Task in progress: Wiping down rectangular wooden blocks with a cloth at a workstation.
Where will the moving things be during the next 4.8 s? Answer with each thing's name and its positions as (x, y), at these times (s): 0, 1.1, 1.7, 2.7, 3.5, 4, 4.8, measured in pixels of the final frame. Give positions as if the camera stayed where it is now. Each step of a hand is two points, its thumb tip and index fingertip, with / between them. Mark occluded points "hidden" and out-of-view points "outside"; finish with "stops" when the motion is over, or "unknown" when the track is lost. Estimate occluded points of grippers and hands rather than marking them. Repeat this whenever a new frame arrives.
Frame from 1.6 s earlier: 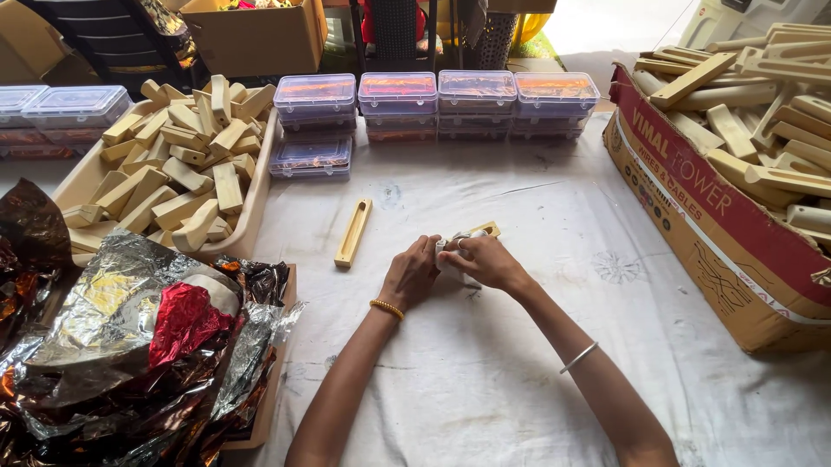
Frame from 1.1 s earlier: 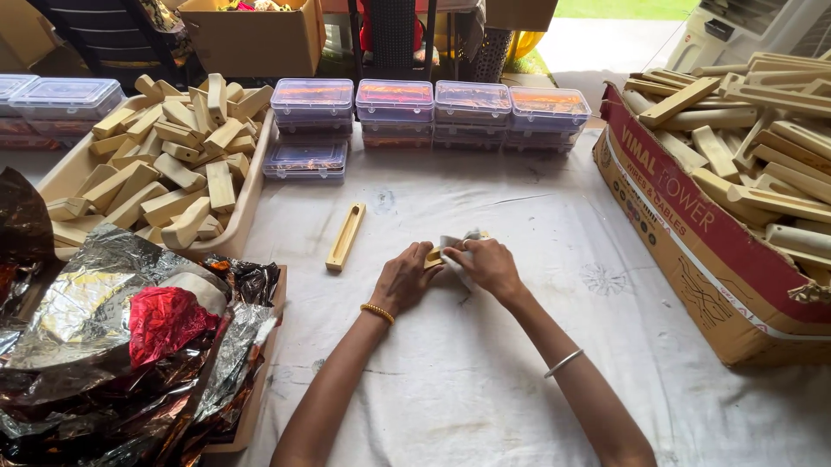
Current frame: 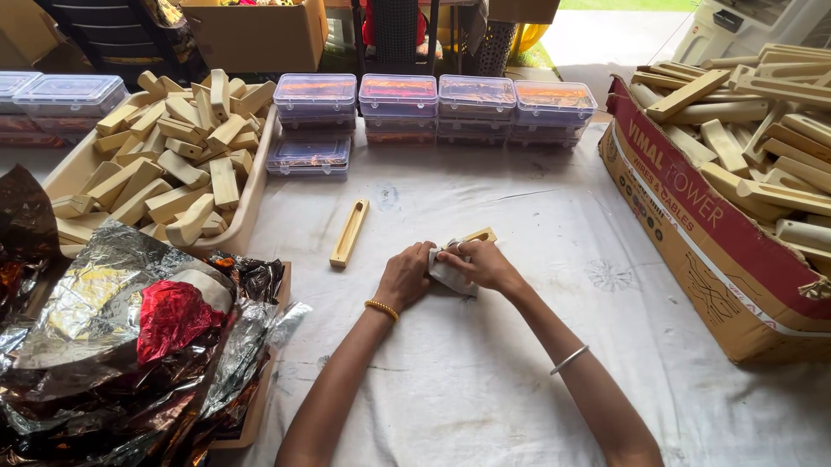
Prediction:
small grey-white cloth: (451, 271) (472, 261) (475, 256) (472, 244) (470, 245) (485, 238) (482, 244)
left hand: (426, 271)/(430, 251) (441, 264)/(432, 245) (446, 267)/(431, 252) (445, 267)/(430, 220) (448, 266)/(436, 223) stops
right hand: (445, 254)/(446, 255) (467, 242)/(475, 250) (466, 245)/(475, 246) (477, 245)/(476, 237) (474, 242)/(470, 238) (485, 234)/(480, 231) (486, 237)/(482, 232)

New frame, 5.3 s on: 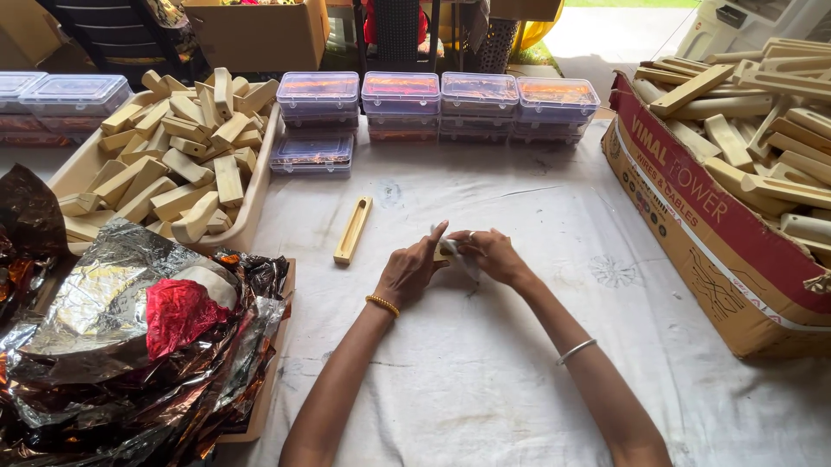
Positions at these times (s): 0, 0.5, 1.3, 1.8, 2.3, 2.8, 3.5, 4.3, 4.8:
grooved wooden block: (465, 249) (461, 250) (481, 226) (475, 229) (472, 230) (456, 242) (460, 247) (463, 246) (470, 244)
small grey-white cloth: (458, 256) (486, 244) (512, 199) (506, 201) (500, 205) (468, 232) (455, 243) (478, 236) (485, 234)
left hand: (447, 263)/(440, 220) (453, 267)/(429, 253) (469, 245)/(453, 240) (469, 249)/(446, 242) (459, 248)/(445, 229) (452, 257)/(436, 226) outside outside/(602, 464) unknown
right hand: (461, 250)/(449, 238) (493, 238)/(487, 230) (534, 199)/(523, 194) (522, 198)/(518, 196) (505, 204)/(510, 205) (461, 250)/(474, 233) (432, 268)/(437, 250) (470, 248)/(483, 239) (475, 250)/(491, 236)

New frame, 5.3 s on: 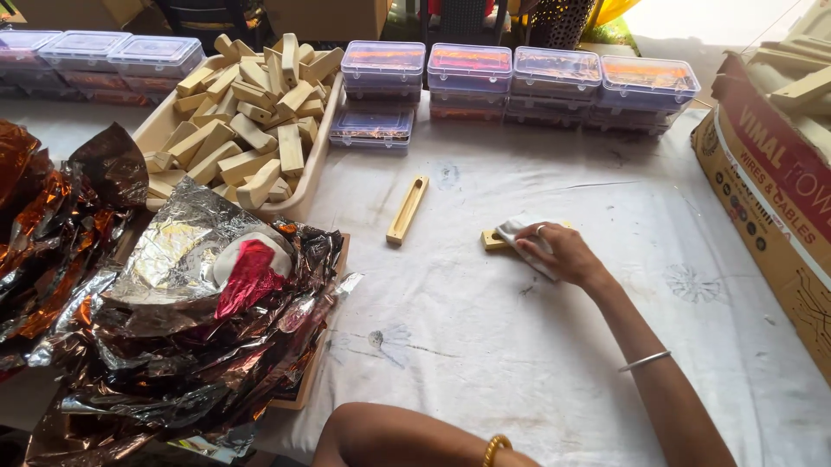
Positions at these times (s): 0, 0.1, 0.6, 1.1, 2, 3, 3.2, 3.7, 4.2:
small grey-white cloth: (525, 241) (547, 230) (532, 237) (509, 227) (554, 238) (512, 229) (544, 235) (515, 234) (503, 232)
right hand: (517, 248)/(516, 241) (535, 236)/(539, 233) (539, 236)/(527, 228) (515, 242)/(509, 232) (556, 232)/(551, 224) (513, 246)/(510, 226) (543, 237)/(535, 224) (509, 246)/(501, 225) (511, 240)/(504, 221)

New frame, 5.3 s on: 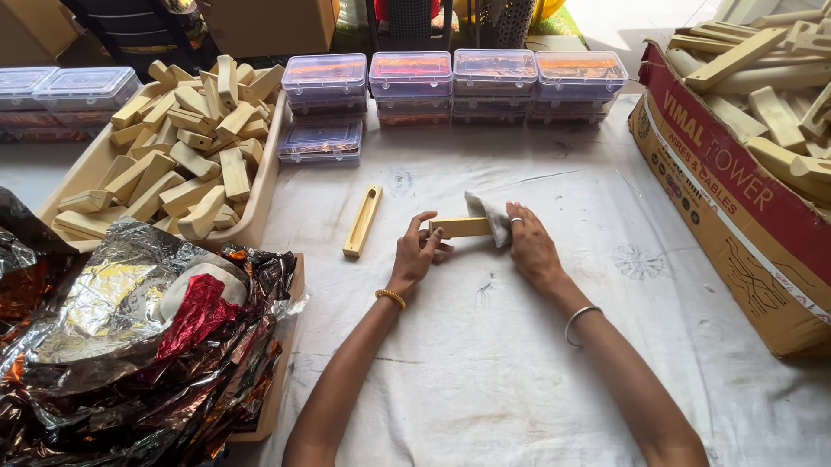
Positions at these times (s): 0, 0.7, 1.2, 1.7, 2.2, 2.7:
small grey-white cloth: (491, 219) (490, 220) (490, 219) (448, 230) (478, 224) (493, 215)
left hand: (441, 228)/(438, 217) (437, 226)/(437, 214) (433, 223)/(440, 217) (443, 228)/(445, 217) (451, 231)/(447, 232) (465, 236)/(460, 222)
right hand: (520, 232)/(507, 202) (477, 241)/(495, 208) (487, 240)/(480, 215) (460, 255)/(442, 220) (482, 235)/(478, 210) (498, 217)/(502, 200)

